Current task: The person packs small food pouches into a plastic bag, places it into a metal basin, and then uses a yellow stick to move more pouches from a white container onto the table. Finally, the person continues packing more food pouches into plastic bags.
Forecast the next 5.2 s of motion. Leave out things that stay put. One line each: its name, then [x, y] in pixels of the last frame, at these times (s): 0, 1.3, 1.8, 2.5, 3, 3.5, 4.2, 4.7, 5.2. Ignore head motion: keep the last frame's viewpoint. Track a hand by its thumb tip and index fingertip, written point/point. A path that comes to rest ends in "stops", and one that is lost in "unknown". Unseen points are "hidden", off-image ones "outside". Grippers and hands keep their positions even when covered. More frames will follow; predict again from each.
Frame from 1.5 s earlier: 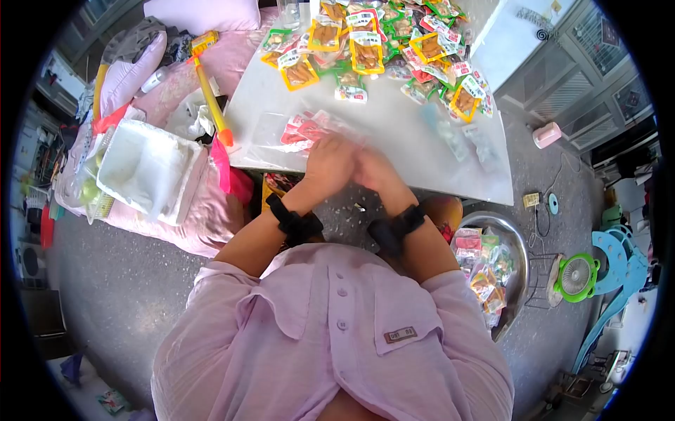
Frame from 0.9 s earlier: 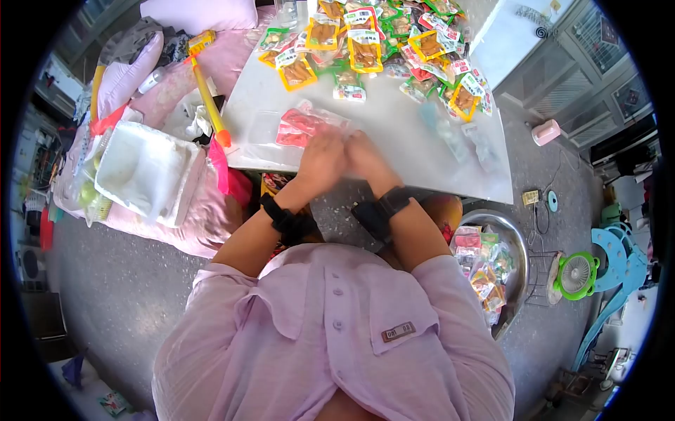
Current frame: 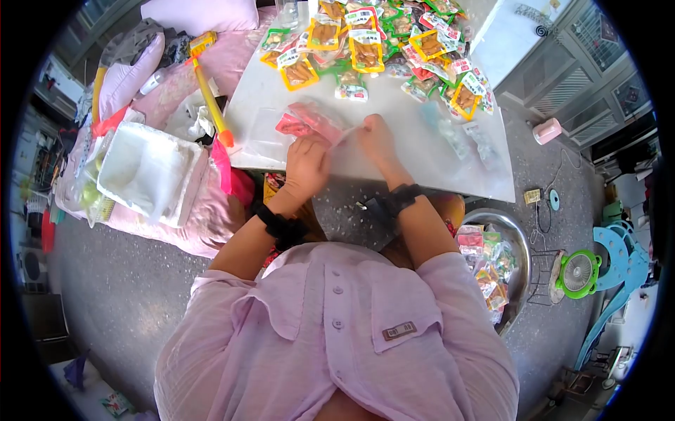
clear plastic bag of red pouches: [311, 124] [365, 122] [373, 115] [391, 144] [430, 189] [448, 220] [511, 245] [489, 271] [510, 240]
left hand: [324, 155]/[325, 149] [332, 91]/[337, 84] [349, 122]/[349, 121] [349, 111]/[349, 113] [372, 166]/[377, 148] [381, 202]/[384, 197] [380, 214]/[389, 205] [369, 215]/[371, 209] [360, 217]/[362, 212]
right hand: [359, 128]/[366, 121] [403, 90]/[402, 95] [406, 86]/[405, 91] [402, 137]/[399, 120] [409, 174]/[408, 158] [451, 217]/[452, 192] [514, 259]/[513, 255] [505, 272]/[503, 274] [493, 234]/[491, 234]

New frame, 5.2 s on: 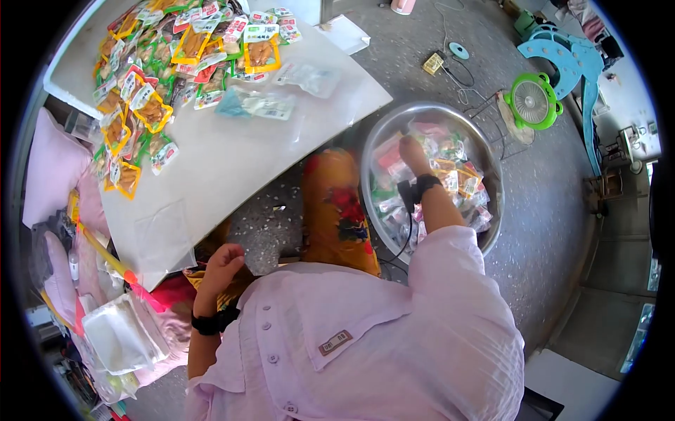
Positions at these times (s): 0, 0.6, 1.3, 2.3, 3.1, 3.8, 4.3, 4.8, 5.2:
clear plastic bag of red pouches: [425, 135] [411, 147] [382, 172] stops
clear plastic zip bag: [163, 235] [163, 235] [163, 235] [163, 235] [170, 223] [172, 224] [170, 215] [173, 203] [171, 206]
green and white food pouch: [159, 153] [159, 153] [159, 153] [224, 169] [219, 203] [212, 204] [192, 200] [175, 197] [174, 201]
left hand: [241, 259]/[241, 253] [204, 284]/[202, 275] [163, 191]/[162, 185] [199, 231]/[195, 225] [176, 233]/[180, 234] [192, 237]/[190, 236] [186, 237]/[184, 236] [182, 236]/[179, 231] [187, 231]/[185, 231]
right hand: [403, 141]/[402, 142] [321, 145]/[321, 141] [206, 195]/[204, 192] [218, 181]/[214, 171] [208, 217]/[200, 211] [210, 211]/[209, 212] [194, 208]/[194, 209] [188, 211]/[185, 210] [196, 123]/[196, 110]

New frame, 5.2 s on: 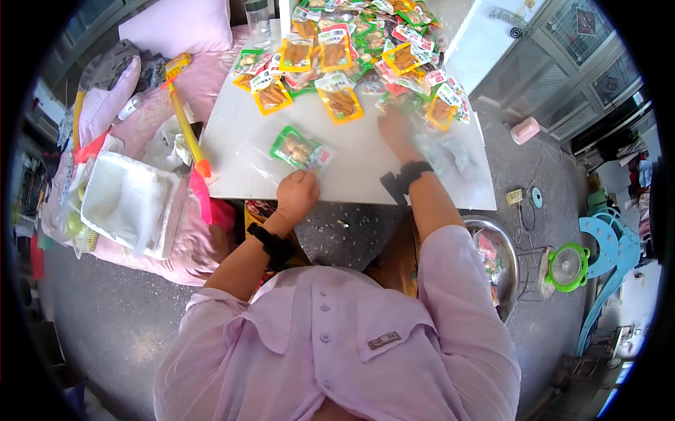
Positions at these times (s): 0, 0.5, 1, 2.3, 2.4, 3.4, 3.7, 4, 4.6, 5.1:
clear plastic zip bag: [289, 151] [279, 147] [282, 153] [293, 158] [292, 159] [292, 165] [288, 167] [291, 166] [285, 159] [294, 167]
green and white food pouch: [393, 102] [381, 112] [363, 126] [359, 185] [354, 184] [300, 173] [292, 175] [285, 174] [277, 168] [293, 173]
left hand: [313, 184]/[312, 182] [312, 183]/[311, 182] [320, 183]/[313, 174] [312, 186]/[308, 184] [313, 182]/[310, 182] [321, 193]/[317, 191] [321, 196]/[319, 193] [318, 196]/[320, 184] [323, 182]/[324, 160] [307, 123]/[306, 113]
right hand: [381, 118]/[386, 110] [388, 109]/[389, 105] [391, 122]/[387, 122] [376, 192]/[371, 184] [371, 192]/[365, 183] [326, 173]/[317, 167] [325, 173]/[321, 178] [313, 169]/[308, 170] [348, 166]/[347, 163] [361, 169]/[361, 163]

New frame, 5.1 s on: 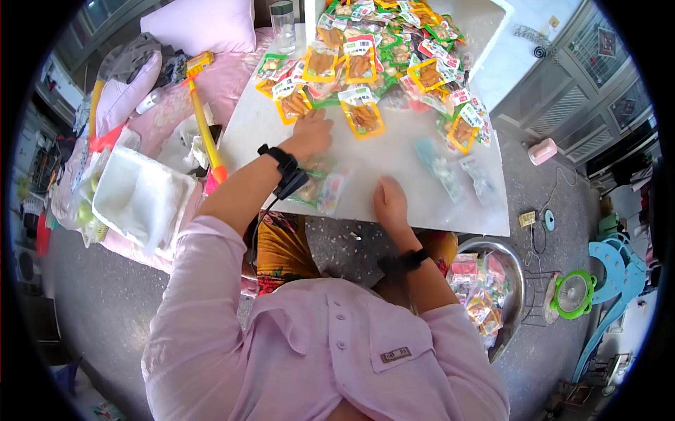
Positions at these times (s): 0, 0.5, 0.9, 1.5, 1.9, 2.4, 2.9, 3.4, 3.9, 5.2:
green and white food pouch: [314, 192] [314, 192] [314, 192] [314, 192] [314, 192] [314, 192] [314, 192] [299, 185] [298, 185] hidden
green and white food pouch: [325, 96] [341, 85] [344, 86] [363, 165] [377, 235] [376, 257] [386, 223] [386, 212] [366, 218] [324, 189]
left hand: [329, 137]/[328, 127] [332, 107]/[331, 106] [338, 104]/[337, 103] [333, 150]/[335, 147] [356, 226]/[362, 210] [376, 251]/[381, 241] [373, 226]/[372, 216] [337, 199]/[336, 191] [334, 200]/[333, 198] [344, 220]/[343, 213]
right hand: [380, 189]/[380, 183] [382, 190]/[383, 183] [382, 190]/[382, 184] [391, 184]/[392, 180] [398, 219]/[394, 211] [396, 227]/[391, 216] [397, 228]/[394, 220] [397, 214]/[392, 211] [375, 217]/[367, 215] [347, 197]/[343, 196]

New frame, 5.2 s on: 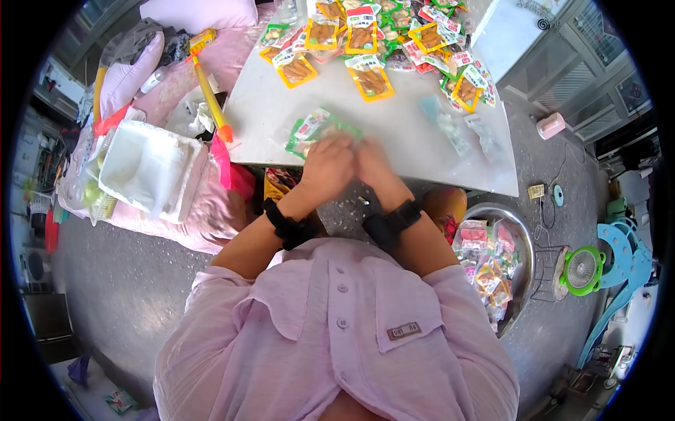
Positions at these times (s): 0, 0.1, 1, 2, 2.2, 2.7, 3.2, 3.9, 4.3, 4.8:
clear plastic zip bag: [321, 135] [320, 135] [324, 131] [371, 170] [377, 198] [506, 233] [475, 276] [452, 275] hidden hidden
left hand: [348, 165]/[346, 158] [346, 165]/[345, 158] [325, 161]/[328, 155] [346, 144]/[353, 114] [362, 169]/[374, 143] [350, 211]/[358, 204] [334, 237]/[334, 233] [333, 237]/[331, 234] [329, 216]/[327, 210] [181, 169]/[173, 161]
right hand: [352, 147]/[347, 145] [355, 152]/[351, 153] [370, 143]/[367, 134] [418, 166]/[419, 149] [407, 195]/[407, 191] [520, 240]/[520, 235] [493, 289]/[492, 290] [468, 294]/[467, 292] [476, 209]/[479, 205] [449, 200]/[454, 192]

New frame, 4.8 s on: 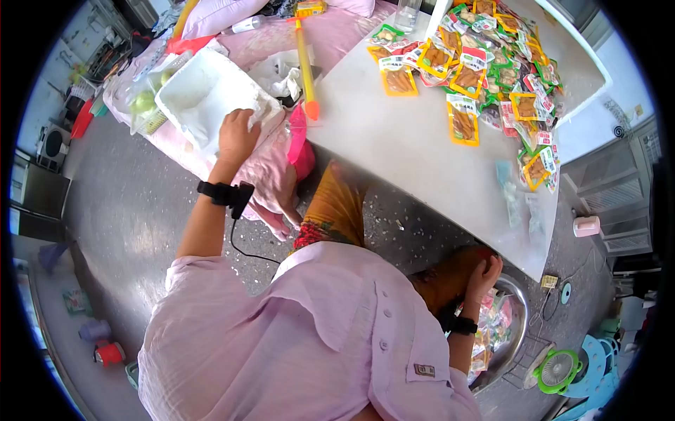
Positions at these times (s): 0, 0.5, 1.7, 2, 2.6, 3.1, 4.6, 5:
clear plastic zip bag: hidden [221, 127] [231, 110] [310, 113] [400, 158] [403, 141] stops
yellow food pouch: [463, 120] [463, 120] [463, 120] [463, 120] [463, 120] [463, 120] [454, 129] [483, 160]
left hand: [256, 123]/[251, 112] [226, 140]/[226, 139] [228, 103]/[231, 109] [334, 110]/[330, 116] [433, 177]/[428, 175] [418, 168]/[417, 166] [427, 180]/[422, 176] [423, 176]/[419, 174]
right hand: [485, 262]/[492, 257] [485, 263]/[491, 258] [494, 265]/[498, 259] [493, 235]/[499, 229] [438, 167]/[437, 163] [440, 159]/[440, 156] [443, 141]/[451, 127] [499, 162]/[500, 154]

